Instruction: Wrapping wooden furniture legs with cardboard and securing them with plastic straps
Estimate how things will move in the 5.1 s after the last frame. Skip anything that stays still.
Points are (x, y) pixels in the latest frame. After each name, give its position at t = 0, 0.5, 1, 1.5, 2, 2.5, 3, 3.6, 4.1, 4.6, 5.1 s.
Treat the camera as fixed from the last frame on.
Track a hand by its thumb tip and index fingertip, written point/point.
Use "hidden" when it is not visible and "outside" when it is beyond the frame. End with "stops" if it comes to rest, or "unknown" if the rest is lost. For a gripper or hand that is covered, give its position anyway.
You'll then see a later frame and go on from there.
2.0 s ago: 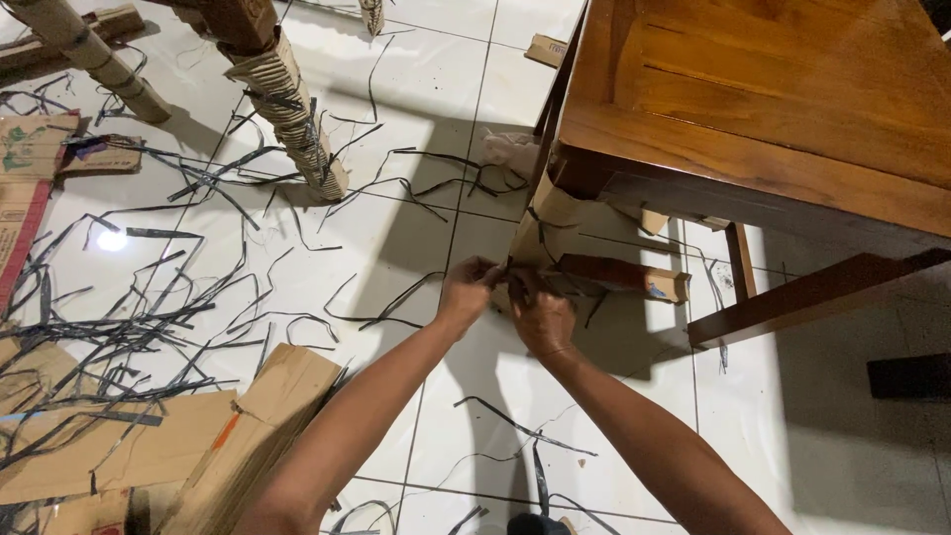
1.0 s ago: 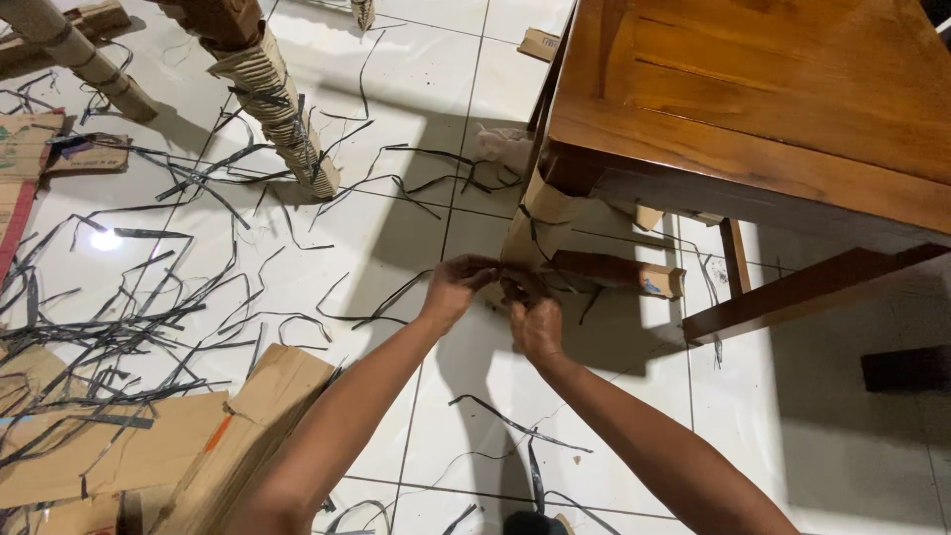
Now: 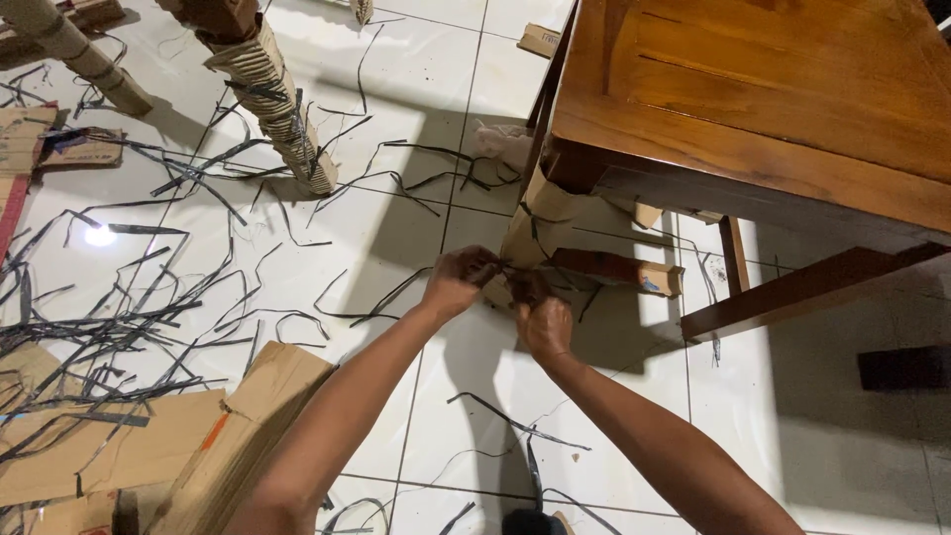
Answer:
creased cardboard sheet with orange print: (245, 437) (245, 437) (245, 437) (245, 437) (245, 437) (245, 437) (245, 437) (245, 437) (245, 437) (245, 437) (231, 468)
left hand: (502, 263)/(495, 268) (497, 258)/(497, 266) (494, 260)/(493, 260) (513, 281)/(505, 281) (515, 269)/(504, 283) (507, 277)/(495, 283) (505, 279)/(493, 255) (503, 286)/(493, 257) (464, 299)/(460, 278) (323, 353)/(332, 339) (275, 454)/(231, 412)
right hand: (522, 303)/(535, 320) (513, 305)/(529, 323) (520, 307)/(532, 327) (520, 306)/(533, 322) (509, 308)/(517, 323) (503, 316)/(506, 327) (512, 343)/(514, 346) (544, 331)/(542, 318) (541, 361)/(543, 357) (466, 393)/(463, 388) (431, 411)/(428, 401)

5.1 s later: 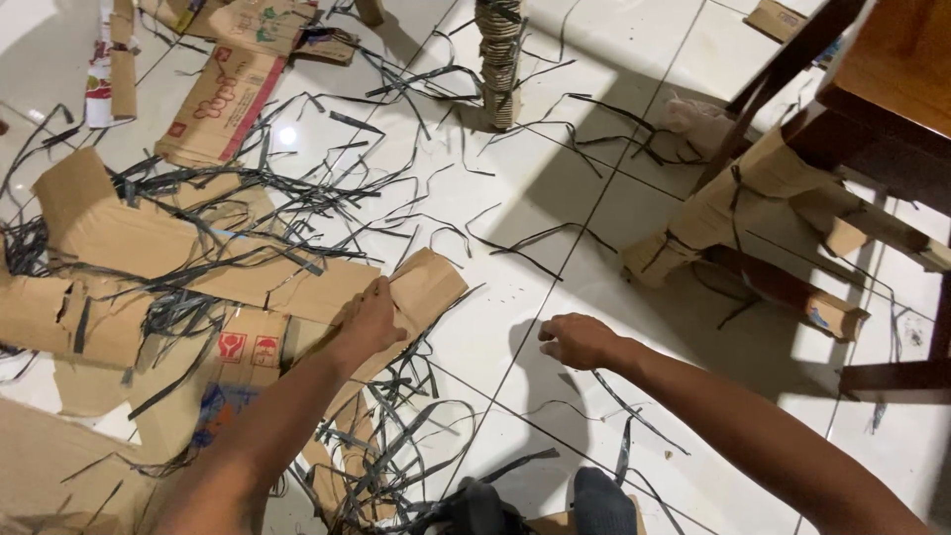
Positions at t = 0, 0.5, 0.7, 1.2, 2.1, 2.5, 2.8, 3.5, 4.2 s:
creased cardboard sheet with orange print: (379, 324) (492, 280) (545, 277) (621, 316) (766, 365) (927, 445) outside outside outside
left hand: (406, 331)/(383, 285) (507, 311)/(522, 300) (557, 323)/(577, 318) (613, 362)/(646, 353) (732, 315)/(738, 293) (874, 384)/(877, 358) (944, 424)/(949, 380) outside outside
right hand: (546, 347)/(543, 340) (588, 322)/(581, 328) (642, 289)/(619, 316) (721, 358)/(713, 343) (799, 356)/(789, 344) (901, 444)/outside outside outside outside

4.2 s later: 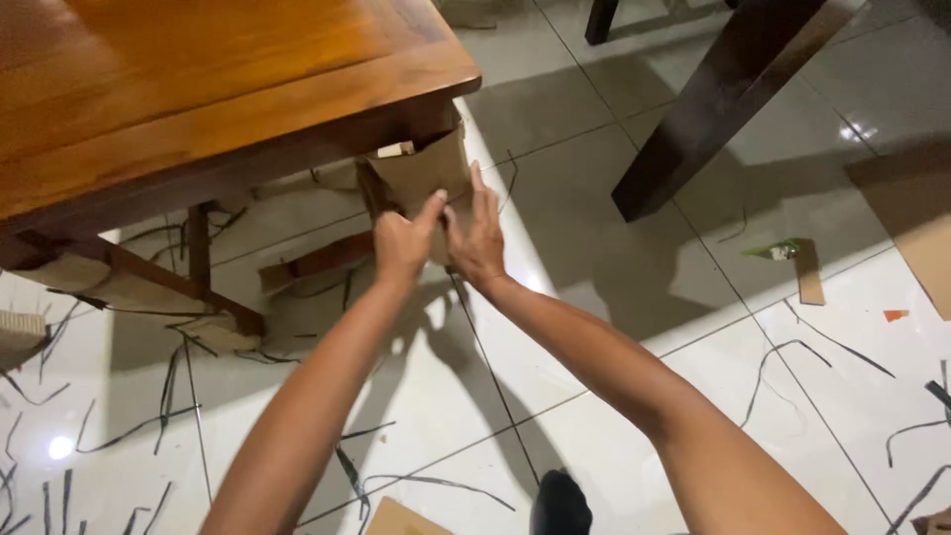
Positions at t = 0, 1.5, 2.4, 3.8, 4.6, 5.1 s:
creased cardboard sheet with orange print: (425, 190) (443, 188) (443, 188) (450, 192) (452, 192) (454, 202)
left hand: (441, 195)/(426, 238) (464, 181)/(452, 147) (460, 176)/(448, 148) (465, 203)/(428, 153) (464, 193)/(441, 161) (464, 221)/(436, 183)
right hand: (447, 213)/(472, 162) (417, 209)/(425, 186) (412, 227)/(447, 192) (431, 227)/(456, 195) (427, 229)/(444, 194) (432, 248)/(443, 207)

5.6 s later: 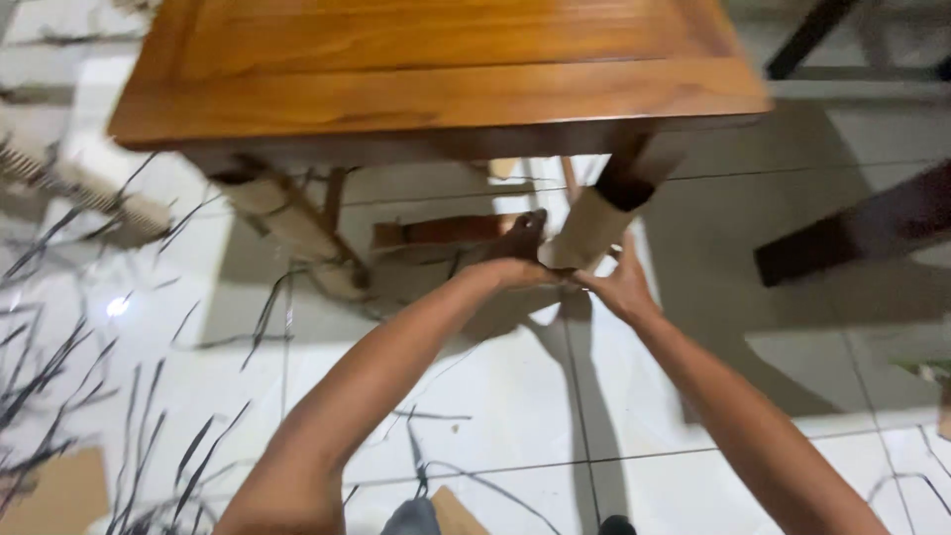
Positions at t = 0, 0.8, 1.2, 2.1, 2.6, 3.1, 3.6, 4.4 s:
creased cardboard sheet with orange print: (591, 230) (591, 230) (591, 230) (591, 230) (591, 230) (591, 230) (597, 213) (600, 213)
black plastic strap: hidden (191, 446) (191, 446) (285, 354) (445, 320) hidden hidden hidden
left hand: (572, 280)/(545, 227) (360, 428)/(363, 415) (242, 450)/(234, 436) (282, 346)/(280, 345) (399, 304)/(402, 300) (565, 264)/(545, 208) (633, 208)/(589, 152) (659, 199)/(625, 138)
right hand: (570, 272)/(610, 224) (464, 432)/(469, 425) (380, 453)/(389, 443) (343, 390)/(338, 366) (499, 330)/(494, 330) (625, 263)/(649, 235) (628, 231)/(637, 182) (606, 220)/(619, 178)

